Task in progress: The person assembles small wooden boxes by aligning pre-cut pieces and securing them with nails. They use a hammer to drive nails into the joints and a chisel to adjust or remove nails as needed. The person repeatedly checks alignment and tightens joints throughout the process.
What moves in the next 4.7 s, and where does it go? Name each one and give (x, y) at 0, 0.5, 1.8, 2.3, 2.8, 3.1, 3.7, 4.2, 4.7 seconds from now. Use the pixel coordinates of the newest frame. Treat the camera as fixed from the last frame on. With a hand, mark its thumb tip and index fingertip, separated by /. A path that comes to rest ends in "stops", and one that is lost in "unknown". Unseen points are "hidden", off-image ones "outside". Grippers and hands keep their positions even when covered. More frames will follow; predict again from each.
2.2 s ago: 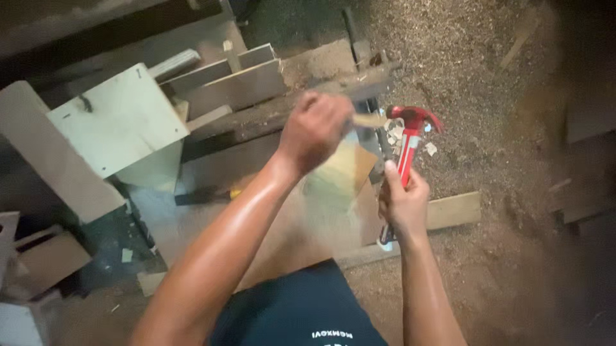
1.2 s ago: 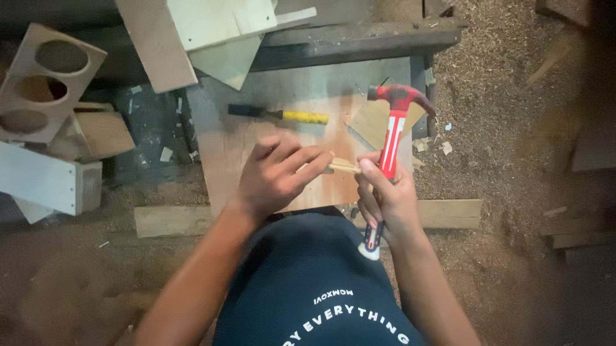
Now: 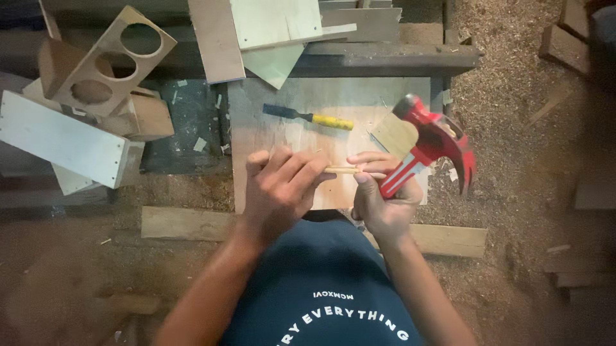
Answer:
red claw hammer: (414, 163) (405, 153) (383, 148) (393, 153) (354, 145) (348, 149) (348, 165) (359, 166) (359, 166)
small light plywood piece with nails: (322, 169) (317, 169) (317, 170) (317, 168) (272, 157) (259, 158) (259, 155) (260, 150) (311, 130)
yellow-handled chisel: (309, 117) (309, 117) (309, 117) (309, 117) (309, 117) (309, 117) (309, 117) (294, 107) (413, 138)
left hand: (328, 175)/(323, 164) (316, 177)/(321, 169) (318, 178)/(325, 158) (313, 180)/(336, 162) (273, 156)/(285, 141) (256, 162)/(267, 149) (287, 174)/(251, 132) (279, 165)/(256, 133) (327, 151)/(313, 103)
right hand: (360, 171)/(361, 171) (359, 170)/(358, 170) (343, 175)/(347, 164) (343, 177)/(352, 165) (348, 155)/(352, 155) (353, 159)/(356, 155) (346, 163)/(351, 153) (304, 122)/(308, 108) (417, 139)/(423, 134)

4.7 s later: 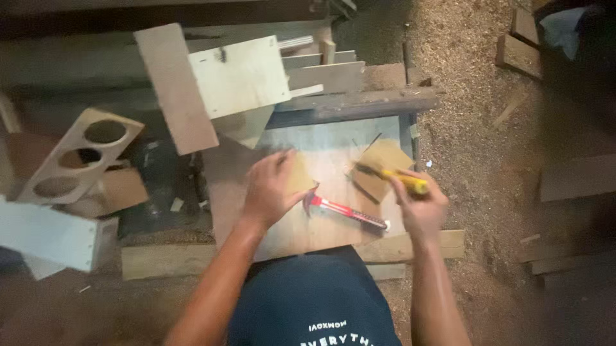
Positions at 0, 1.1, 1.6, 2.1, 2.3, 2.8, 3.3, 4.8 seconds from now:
small light plywood piece with nails: (292, 177) (340, 119) (338, 122) (339, 121) (343, 124) (345, 115) (341, 118) (342, 120)
yellow-handled chisel: (390, 176) (424, 69) (417, 68) (407, 66) (407, 64) (408, 67) (413, 73) (407, 103)
left hand: (309, 195)/(291, 152) (348, 141)/(353, 95) (348, 142)/(352, 97) (349, 139)/(352, 96) (346, 145)/(358, 99) (353, 133)/(362, 89) (364, 138)/(366, 93) (284, 157)/(285, 144)
right hand: (393, 179)/(398, 173) (455, 55)/(452, 84) (445, 52)/(448, 81) (427, 51)/(428, 84) (418, 52)/(420, 83) (415, 50)/(414, 80) (410, 54)/(406, 84) (406, 77)/(405, 97)

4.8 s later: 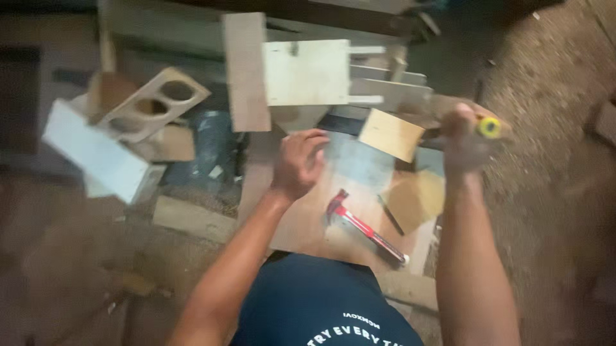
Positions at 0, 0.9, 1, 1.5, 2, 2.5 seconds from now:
wooden holder with three round holes: (149, 106) (129, 131) (132, 130) (184, 138) (368, 156) (398, 142)
left hand: (320, 153)/(324, 140) (162, 149)/(115, 112) (162, 145)/(122, 117) (213, 148)/(191, 136) (356, 175)/(356, 174) (388, 171)/(410, 148)
right hand: (463, 107)/(457, 126) (479, 105)/(479, 116) (476, 105)/(475, 122) (479, 112)/(471, 122) (458, 117)/(451, 135) (459, 119)/(448, 138)

